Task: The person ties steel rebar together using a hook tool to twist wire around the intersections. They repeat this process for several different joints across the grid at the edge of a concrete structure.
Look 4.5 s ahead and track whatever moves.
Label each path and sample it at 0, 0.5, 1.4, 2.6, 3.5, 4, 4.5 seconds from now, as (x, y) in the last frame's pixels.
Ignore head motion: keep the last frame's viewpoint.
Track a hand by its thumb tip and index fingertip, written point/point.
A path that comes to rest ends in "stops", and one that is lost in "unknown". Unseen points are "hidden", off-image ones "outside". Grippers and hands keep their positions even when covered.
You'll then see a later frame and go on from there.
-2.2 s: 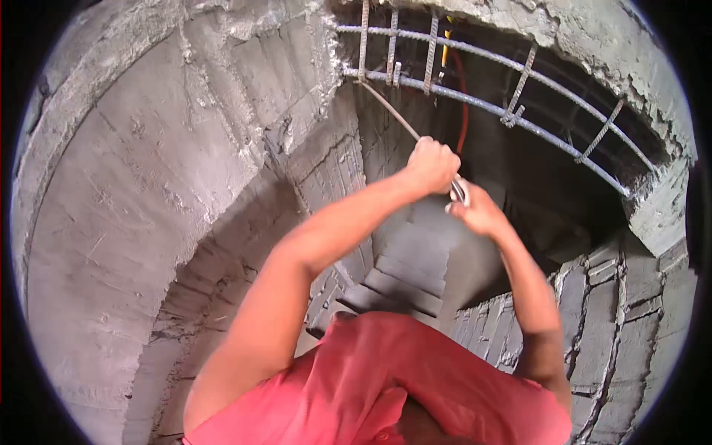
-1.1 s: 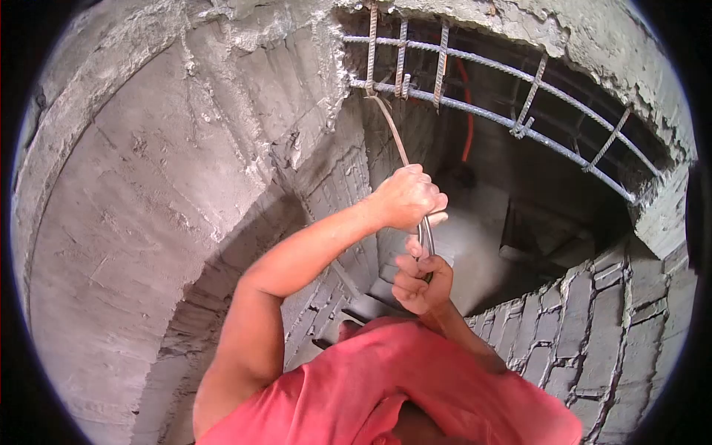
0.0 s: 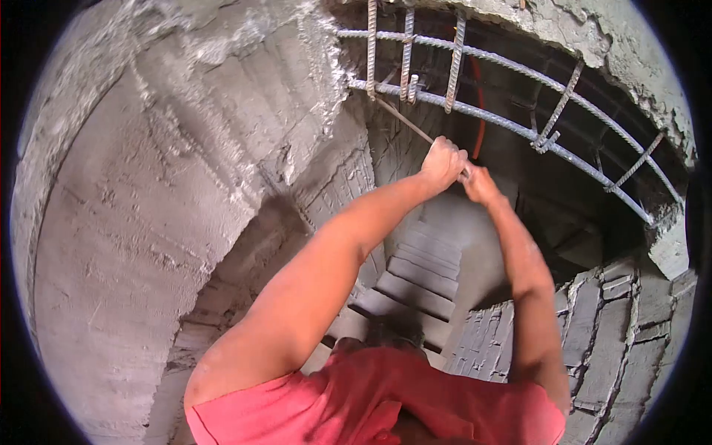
steel hook tool with loop handle: (432, 142) (364, 176) (436, 191) (446, 280) (446, 243) (434, 247) (444, 257)
left hand: (457, 162)/(453, 158) (377, 211)/(374, 210) (469, 237)/(469, 233) (377, 97)/(381, 101) (385, 94)/(391, 94) (392, 92)/(400, 89) (382, 72)/(402, 64)
right hand: (458, 173)/(457, 159) (363, 250)/(358, 242) (459, 261)/(476, 251) (445, 325)/(451, 327) (439, 276)/(444, 281) (419, 262)/(425, 265) (428, 286)/(435, 289)

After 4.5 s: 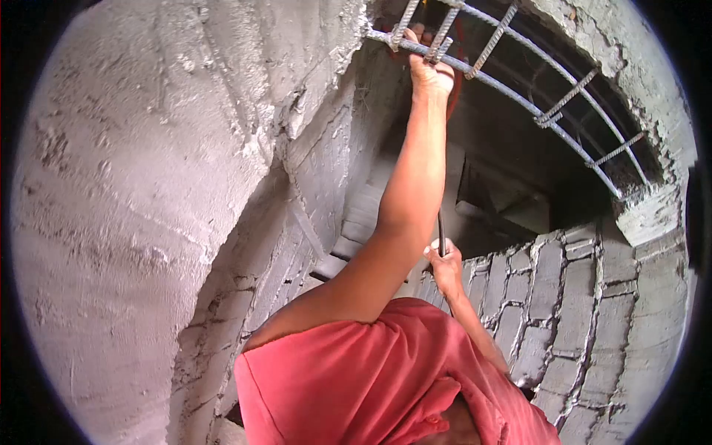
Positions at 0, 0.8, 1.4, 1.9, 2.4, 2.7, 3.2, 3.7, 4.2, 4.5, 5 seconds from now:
steel hook tool with loop handle: (439, 217) (421, 110) (454, 100) (423, 204) (429, 238) (423, 244) (425, 247) (427, 242) (434, 241) (447, 246) (431, 251)
left hand: (400, 29)/(419, 25) (397, 29)/(427, 38) (391, 77)/(390, 79) (399, 48)/(394, 49) (399, 44)/(397, 49) (409, 47)/(391, 47) (384, 50)/(376, 46) (389, 44)/(386, 43) (374, 92)/(377, 91) (391, 115)/(400, 110) (404, 52)/(410, 60)
right hand: (426, 247)/(432, 250) (439, 161)/(449, 152) (438, 134)/(441, 134) (425, 241)/(426, 242) (430, 273)/(431, 271) (426, 280)/(426, 277) (429, 280)/(427, 278) (427, 278)/(428, 276) (433, 277)/(433, 278) (442, 273)/(442, 272) (433, 278)/(426, 274)

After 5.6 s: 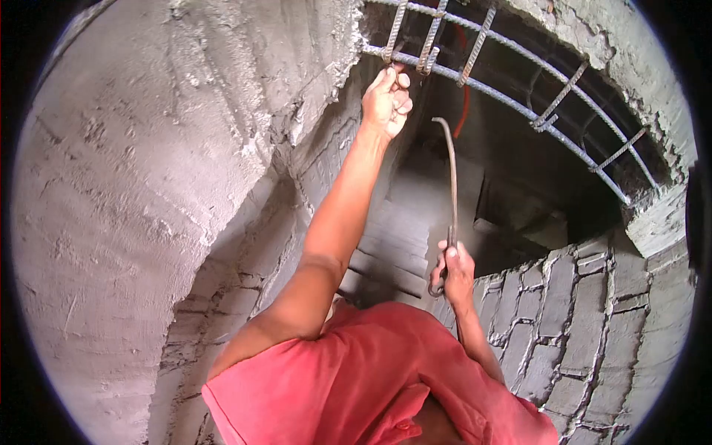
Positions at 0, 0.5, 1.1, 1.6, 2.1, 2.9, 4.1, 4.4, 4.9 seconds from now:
steel hook tool with loop handle: (454, 200) (430, 166) (422, 163) (419, 160) (422, 160) (439, 153) (428, 162) stops
left hand: (387, 66)/(397, 66) (392, 72)/(397, 69) (404, 73)/(396, 70) (413, 76)/(401, 74) (398, 74)/(392, 70) (400, 74)/(394, 70) (390, 74)/(408, 78) stops
right hand: (453, 244)/(440, 246) (433, 203)/(420, 211) (423, 200)/(412, 207) (424, 192)/(414, 204) (426, 194)/(414, 206) (447, 181)/(442, 194) (441, 191)/(431, 201) stops

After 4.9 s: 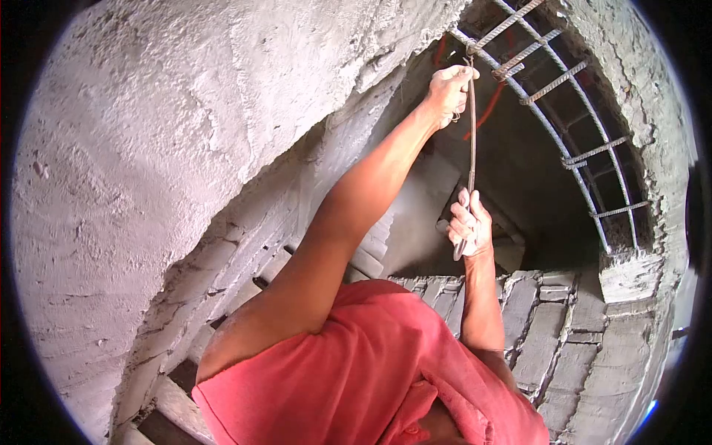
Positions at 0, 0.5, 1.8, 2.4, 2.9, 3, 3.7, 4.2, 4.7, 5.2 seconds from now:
steel hook tool with loop handle: (473, 159) (478, 179) (443, 162) (453, 149) (452, 154) (452, 155) (457, 164) (458, 194) (433, 216) (456, 222)
left hand: (469, 67)/(476, 76) (473, 66)/(473, 66) (476, 59)/(481, 71) (474, 62)/(471, 74) (474, 57)/(477, 66) (473, 58)/(475, 68) (487, 69)/(480, 73) (475, 68)/(483, 77) (471, 58)/(477, 66) (479, 60)/(485, 73)
right hand: (476, 190)/(466, 196) (469, 209)/(456, 216) (442, 198)/(430, 200) (452, 187)/(440, 192) (450, 190)/(440, 195) (452, 191)/(444, 193) (463, 199)/(446, 187) (452, 239)/(441, 232) (429, 243)/(428, 241) (452, 240)/(449, 239)

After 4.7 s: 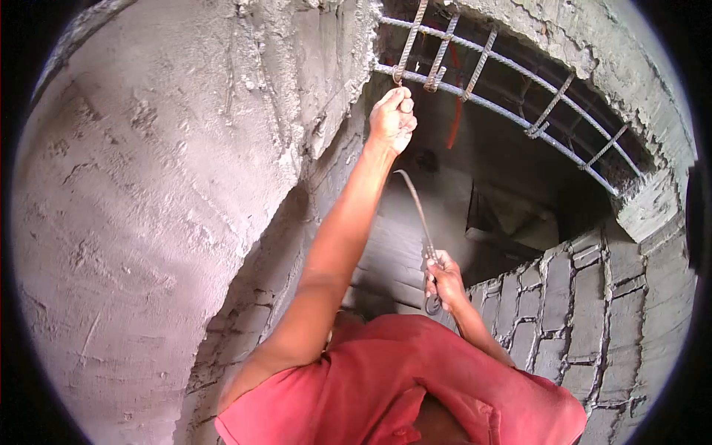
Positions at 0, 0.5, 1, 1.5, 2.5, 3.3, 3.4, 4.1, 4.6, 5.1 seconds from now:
steel hook tool with loop handle: (426, 234) (453, 231) (412, 196) (457, 155) (444, 157) (478, 126) (474, 114) (422, 18) (481, 72) (447, 27)
left hand: (397, 85)/(405, 90) (405, 83)/(416, 91) (404, 91)/(402, 98) (403, 85)/(405, 96) (401, 101)/(403, 112) (404, 97)/(405, 109) (403, 96)/(404, 109) (408, 89)/(412, 103) (415, 90)/(419, 102) (411, 93)/(411, 109)
right hand: (430, 258)/(429, 257) (453, 248)/(451, 248) (417, 221)/(413, 226) (463, 200)/(460, 198) (452, 194)/(456, 184) (527, 192)/(516, 145) (533, 200)/(531, 149) outside (625, 160)/(604, 101) outside

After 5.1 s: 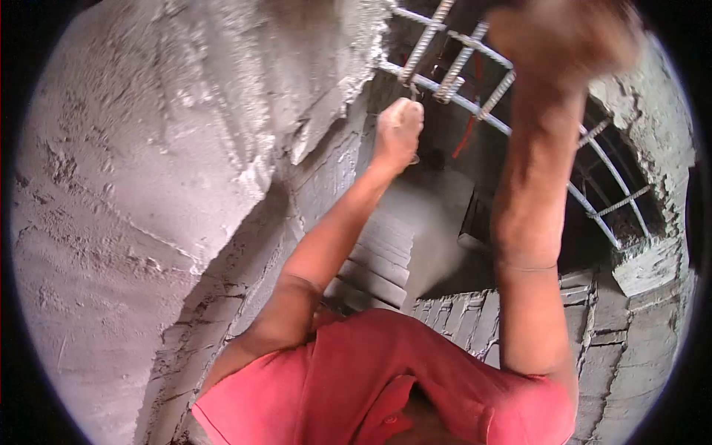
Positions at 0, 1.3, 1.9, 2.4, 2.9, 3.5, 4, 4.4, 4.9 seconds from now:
steel hook tool with loop handle: (473, 39) (530, 170) (436, 139) (445, 174) (455, 204) (376, 198) (393, 223) (367, 196) (376, 157)
thin tie wire: (413, 92) (408, 96) (403, 94) (403, 83) (413, 97) (411, 87) (481, 124) (439, 102) (381, 74)
left hand: (418, 101)/(415, 119) (415, 101)/(409, 118) (404, 104)/(399, 118) (404, 99)/(428, 106) (408, 100)/(418, 101) (399, 98)/(397, 113) (422, 88)/(430, 102) (404, 96)/(417, 116) (397, 105)/(391, 122)

